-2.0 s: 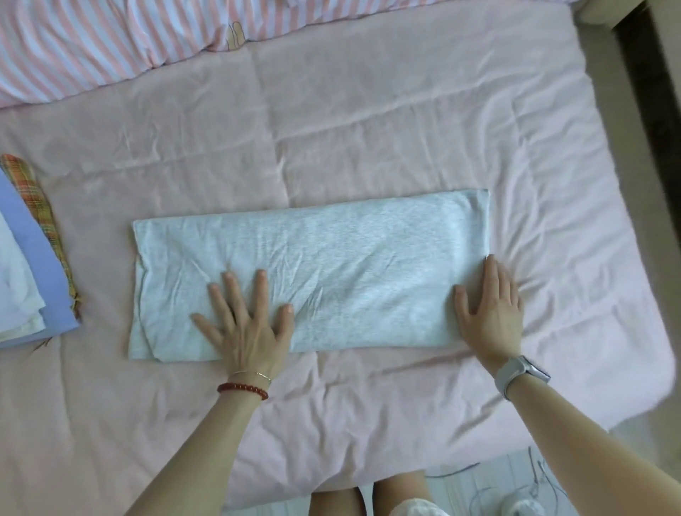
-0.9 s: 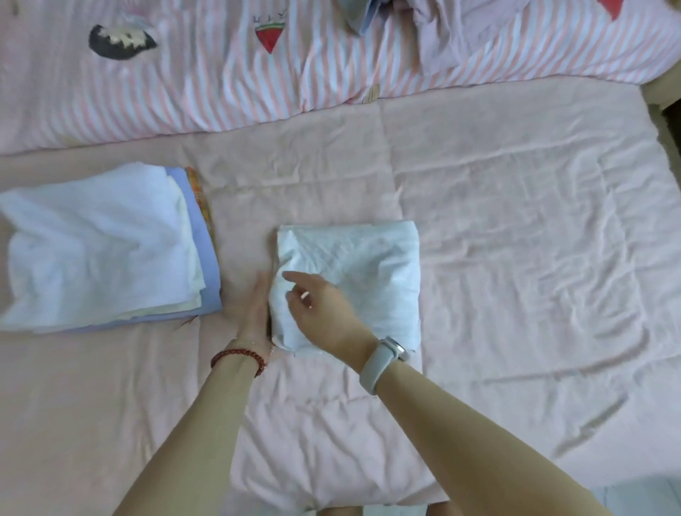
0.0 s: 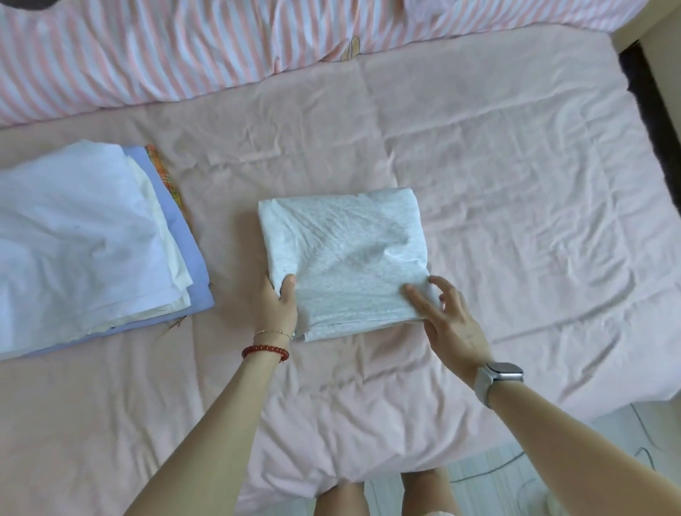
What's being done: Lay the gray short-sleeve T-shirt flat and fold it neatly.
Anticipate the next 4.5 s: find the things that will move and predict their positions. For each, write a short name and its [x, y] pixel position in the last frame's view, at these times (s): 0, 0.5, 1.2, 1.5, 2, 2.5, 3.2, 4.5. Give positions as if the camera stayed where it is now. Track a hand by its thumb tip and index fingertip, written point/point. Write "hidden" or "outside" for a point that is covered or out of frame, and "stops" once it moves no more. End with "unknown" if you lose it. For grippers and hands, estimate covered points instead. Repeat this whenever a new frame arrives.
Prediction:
light gray T-shirt: [347, 264] [345, 263] [349, 267] [351, 266] [353, 266] [353, 267] [320, 274] [25, 261]
left hand: [289, 274]/[287, 275] [329, 296]/[321, 261] [322, 289]/[305, 252] [369, 298]/[354, 251] [369, 299]/[353, 254] [296, 244]/[274, 210] [246, 261]/[221, 221] [44, 267]/[1, 233]
right hand: [424, 323]/[403, 289] [385, 262]/[379, 229] [407, 251]/[404, 218] [384, 185]/[379, 200] [419, 183]/[412, 163] [402, 224]/[404, 191] [393, 251]/[389, 237] [130, 245]/[121, 203]

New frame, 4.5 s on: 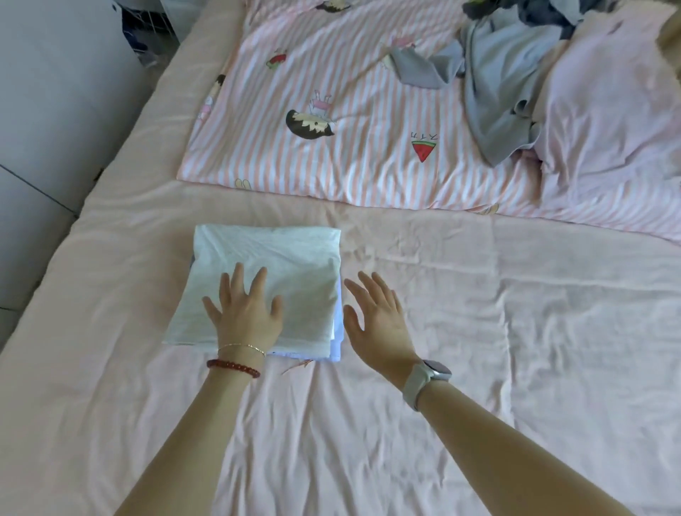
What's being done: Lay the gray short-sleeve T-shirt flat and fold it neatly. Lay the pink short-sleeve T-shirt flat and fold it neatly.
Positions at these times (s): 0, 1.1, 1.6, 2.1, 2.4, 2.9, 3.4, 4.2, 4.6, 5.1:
light gray T-shirt: [266, 287] hidden hidden hidden hidden hidden hidden hidden [198, 302] [198, 302]
pink T-shirt with red print: [612, 112] [612, 112] [612, 112] [612, 112] [612, 112] [612, 112] [586, 134] [586, 160] [668, 157] outside
left hand: [276, 296]/[260, 266] outside outside outside outside outside/[655, 50] [587, 60]/[582, 69] [644, 93]/[618, 89] outside outside
right hand: [347, 304]/[346, 275] outside outside outside outside outside [605, 36]/[586, 22] [650, 85]/[627, 68] outside outside

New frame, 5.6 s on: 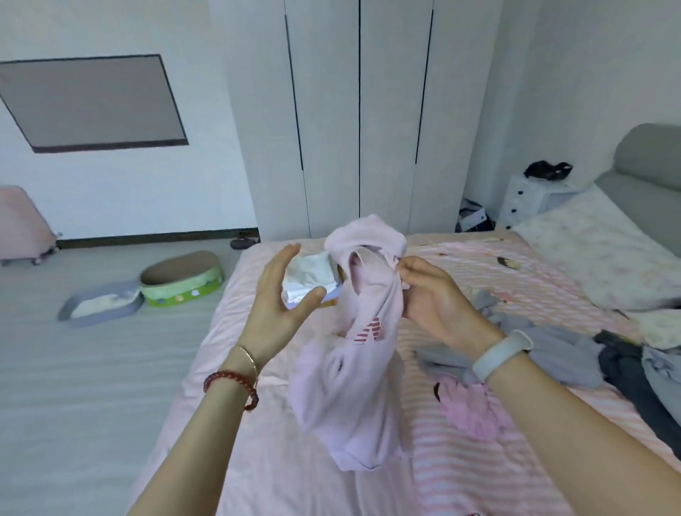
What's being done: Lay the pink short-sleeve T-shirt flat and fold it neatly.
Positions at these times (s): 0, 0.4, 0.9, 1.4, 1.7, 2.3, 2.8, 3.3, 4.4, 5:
pink T-shirt with red print: [356, 356] [293, 349] [261, 308] [246, 304] [241, 340] [244, 381] [285, 363] [291, 434] [290, 465] [289, 465]
left hand: [320, 287]/[303, 246] [313, 241]/[315, 247] [249, 164]/[245, 179] [208, 163]/[203, 183] [143, 142]/[151, 172] [54, 94]/[75, 149] [263, 273]/[247, 262] [249, 460]/[233, 449] outside outside
right hand: [394, 274]/[397, 273] [344, 272]/[335, 269] [346, 278]/[342, 269] [345, 256]/[342, 212] [400, 197]/[399, 202] [418, 99]/[426, 130] [333, 270]/[342, 267] [317, 459]/[315, 444] outside outside

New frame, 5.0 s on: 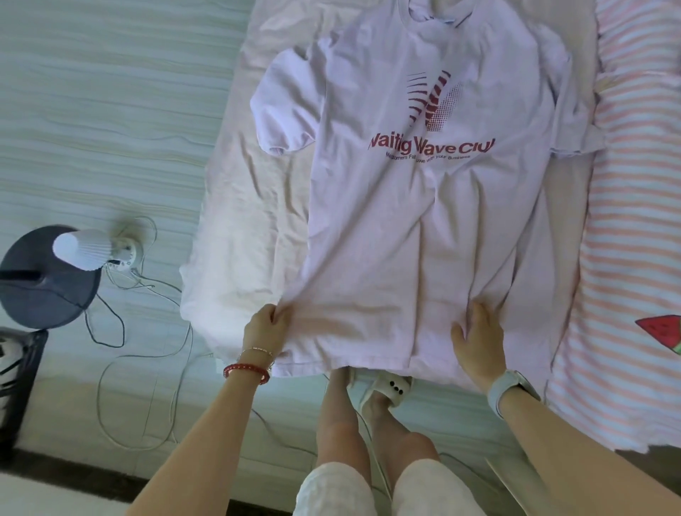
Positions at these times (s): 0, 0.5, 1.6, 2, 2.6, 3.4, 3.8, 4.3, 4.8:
pink T-shirt with red print: [426, 197] [426, 201] [442, 206] [451, 208] [457, 202] [431, 180] [417, 160] [401, 141] [373, 149]
left hand: [289, 308]/[281, 326] [299, 309]/[287, 329] [445, 356]/[452, 315] [480, 338]/[483, 311] [440, 327]/[439, 311] [284, 230]/[276, 226] [262, 86]/[264, 100] [239, 108]/[241, 120] [244, 121]/[235, 122]
right hand: [456, 324]/[471, 306] [473, 334]/[490, 340] [647, 380]/[646, 375] [623, 395]/[627, 399] [635, 383]/[651, 354] [360, 232]/[363, 232] [320, 124]/[322, 98] [309, 96]/[308, 95] [246, 69]/[254, 67]

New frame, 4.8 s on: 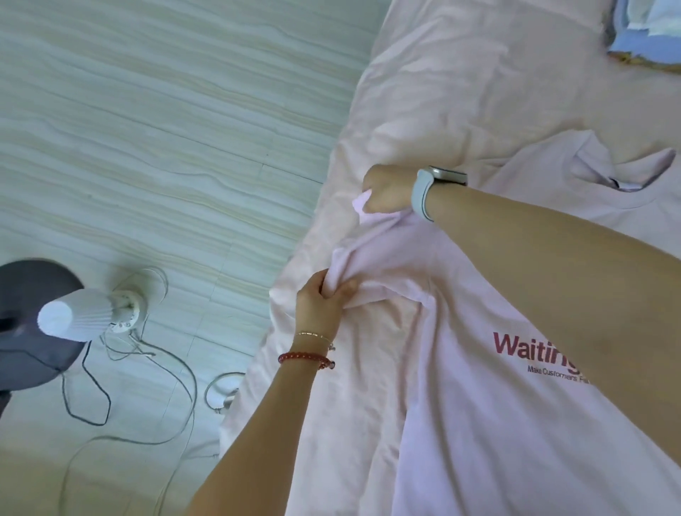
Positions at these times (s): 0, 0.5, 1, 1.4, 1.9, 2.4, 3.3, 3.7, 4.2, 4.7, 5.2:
pink T-shirt with red print: [543, 372] [596, 374] [598, 390] [603, 388] [597, 378] [614, 378] [572, 371] [605, 383] [586, 393] [550, 370] [575, 375]
left hand: [355, 278]/[344, 279] [352, 241]/[345, 255] [555, 286]/[550, 280] [485, 339]/[490, 295] [505, 234]/[513, 205] [523, 157]/[506, 161] [491, 260]/[470, 224] [555, 322]/[541, 291] [564, 346]/[562, 295] [621, 379]/[619, 331] [625, 378]/[623, 331]
right hand: [365, 202]/[378, 204] [418, 245]/[412, 207] [592, 297]/[562, 285] [587, 299]/[589, 308] [601, 305]/[596, 310] [597, 348]/[590, 355] [646, 228]/[650, 214] [600, 313]/[608, 299] [663, 390]/[669, 374] outside outside

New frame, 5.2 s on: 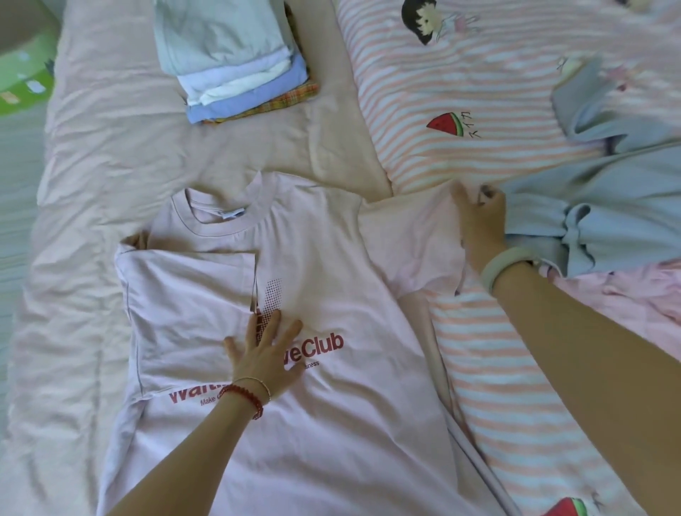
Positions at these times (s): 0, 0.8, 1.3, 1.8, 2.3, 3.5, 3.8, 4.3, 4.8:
pink T-shirt with red print: [282, 372] [263, 387] [280, 380] [271, 370] [265, 350] [296, 485] [294, 496] [298, 482] [293, 465]
left hand: [307, 355]/[299, 316] [223, 325]/[235, 326] [240, 289]/[212, 281] [243, 276]/[235, 274] [202, 252]/[172, 222] outside outside [131, 384]/[141, 397] [122, 381]/[129, 387]
right hand: [453, 181]/[470, 186] [294, 309]/[284, 288] [393, 330]/[379, 319] [327, 274]/[324, 249] [295, 230]/[295, 198] [413, 480]/[373, 454] [407, 485]/[415, 491] [390, 303]/[387, 311] [418, 288]/[424, 282]

